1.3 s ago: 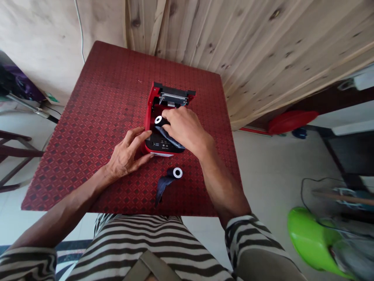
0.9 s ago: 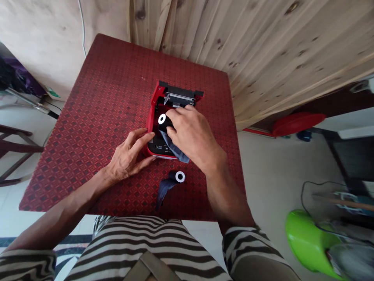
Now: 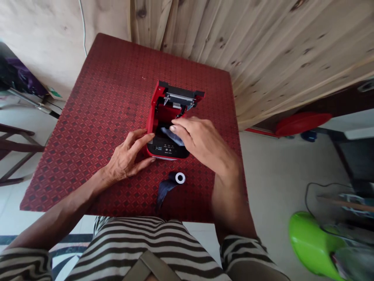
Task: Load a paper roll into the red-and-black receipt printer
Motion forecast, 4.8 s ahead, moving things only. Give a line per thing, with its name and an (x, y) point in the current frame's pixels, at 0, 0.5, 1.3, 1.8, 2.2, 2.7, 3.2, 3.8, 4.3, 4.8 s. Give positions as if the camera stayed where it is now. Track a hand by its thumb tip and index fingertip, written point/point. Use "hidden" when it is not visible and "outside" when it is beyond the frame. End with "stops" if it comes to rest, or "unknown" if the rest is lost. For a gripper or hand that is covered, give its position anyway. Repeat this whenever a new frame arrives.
red-and-black receipt printer: (171, 124) (173, 124) (171, 129) (170, 129) (165, 129) (166, 129) (166, 128) (170, 125) stops
left hand: (154, 159)/(155, 134) (162, 115)/(156, 73) (161, 158)/(166, 132) (162, 162)/(166, 131) (154, 156)/(154, 136) (152, 155)/(153, 137) (157, 156)/(153, 138) (157, 155)/(153, 138) (155, 156)/(156, 140) (155, 157)/(156, 139)
right hand: (171, 127)/(167, 130) (170, 143)/(161, 144) (172, 149)/(161, 147) (199, 149)/(196, 141) (180, 146)/(176, 146) (179, 147)/(177, 148) (179, 147)/(175, 146) (199, 141)/(193, 136) (164, 123)/(160, 127) (172, 128)/(168, 124)

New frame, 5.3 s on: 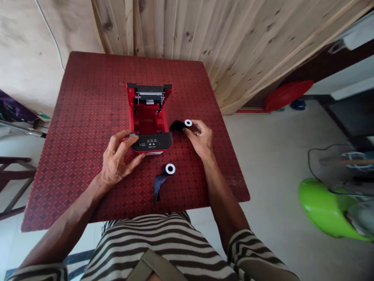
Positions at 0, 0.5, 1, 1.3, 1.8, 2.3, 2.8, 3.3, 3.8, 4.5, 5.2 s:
black paper roll with white end: (169, 169) (169, 169) (178, 162) (152, 122) (151, 127) (147, 132) (149, 125) hidden hidden hidden hidden
left hand: (142, 154)/(139, 139) (144, 156)/(139, 138) (143, 155)/(139, 138) (143, 155)/(139, 139) (143, 156)/(139, 139) (139, 154)/(134, 134) (150, 95)/(140, 71) (143, 135)/(152, 127) (150, 156)/(151, 130) (139, 153)/(135, 136) (139, 154)/(134, 135)
right hand: (183, 128)/(185, 122) (181, 168)/(181, 158) (174, 169)/(174, 157) (156, 126)/(149, 122) (149, 126)/(147, 128) (156, 136)/(144, 130) (152, 136)/(154, 141) (161, 142)/(152, 147) (160, 142)/(152, 146) (169, 154)/(164, 134) (151, 155)/(164, 135)

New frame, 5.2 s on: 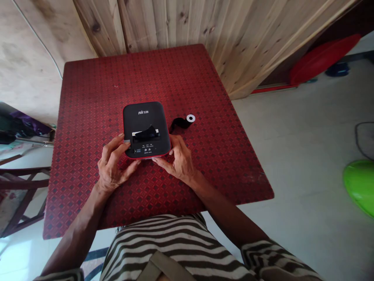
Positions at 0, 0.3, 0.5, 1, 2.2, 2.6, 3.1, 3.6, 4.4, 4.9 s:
black paper roll with white end: (188, 120) (188, 120) (188, 120) (188, 120) (188, 120) (188, 120) (188, 120) (188, 120) (187, 121) (142, 130)
black paper roll with white end: hidden hidden hidden hidden (143, 130) (145, 128) (147, 130) (168, 172) stops
right hand: (152, 159)/(162, 137) (152, 159)/(162, 137) (153, 159)/(163, 136) (154, 160)/(164, 133) (170, 137)/(168, 123) (147, 126)/(143, 129) (152, 136)/(145, 128) (170, 176)/(165, 168) (184, 128)/(186, 119) (150, 132)/(142, 129)

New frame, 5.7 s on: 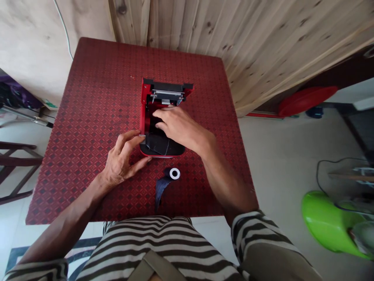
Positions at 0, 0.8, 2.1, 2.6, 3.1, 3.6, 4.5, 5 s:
red-and-black receipt printer: (164, 120) (162, 121) (163, 129) (160, 127) (160, 127) (160, 127) (162, 121) (162, 122)
black paper roll with white end: (159, 126) (167, 126) hidden hidden hidden hidden (158, 126) (197, 110)
left hand: (149, 157)/(145, 136) (159, 95)/(155, 65) (154, 164)/(157, 129) (146, 156)/(143, 136) (147, 156)/(145, 136) (152, 157)/(143, 139) stops
right hand: (159, 123)/(154, 124) (167, 148)/(160, 151) (178, 150)/(177, 143) (177, 138)/(172, 139) (177, 138)/(173, 139) (178, 137)/(172, 137) (156, 122)/(153, 126) (189, 119)/(193, 109)

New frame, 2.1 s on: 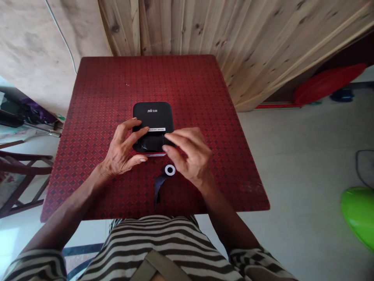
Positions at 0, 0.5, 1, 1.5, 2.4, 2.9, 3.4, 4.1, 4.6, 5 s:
red-and-black receipt printer: (153, 128) (154, 127) (154, 127) (154, 127) (154, 121) stops
black paper roll with white end: hidden hidden hidden hidden (153, 127) (178, 107) (197, 121) stops
black paper roll with white end: (169, 170) (169, 170) (169, 170) (169, 170) (169, 170) (169, 170) (169, 170) (170, 170) (152, 124) (152, 125)
left hand: (146, 161)/(148, 128) (143, 156)/(136, 136) stops
right hand: (167, 145)/(164, 139) (172, 137)/(168, 138) (172, 136)/(169, 138) (173, 136)/(168, 136) (151, 123)/(149, 127) (175, 116)/(177, 107) (192, 125)/(196, 120) (173, 172)/(166, 165) (159, 124)/(150, 125) (157, 125)/(152, 128)

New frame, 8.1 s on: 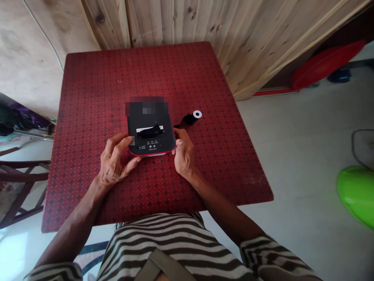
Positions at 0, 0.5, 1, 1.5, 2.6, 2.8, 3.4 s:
red-and-black receipt printer: (150, 128) (151, 128) (151, 128) (148, 120) (150, 121) (149, 122) (147, 122)
black paper roll with white end: hidden hidden hidden (148, 127) (172, 124) (182, 171) (169, 174)
left hand: (140, 158)/(132, 137) (141, 157)/(133, 139) (144, 158)/(133, 140) (144, 156)/(133, 139) (149, 159)/(133, 131) (152, 161)/(134, 131) (152, 158)/(135, 135)

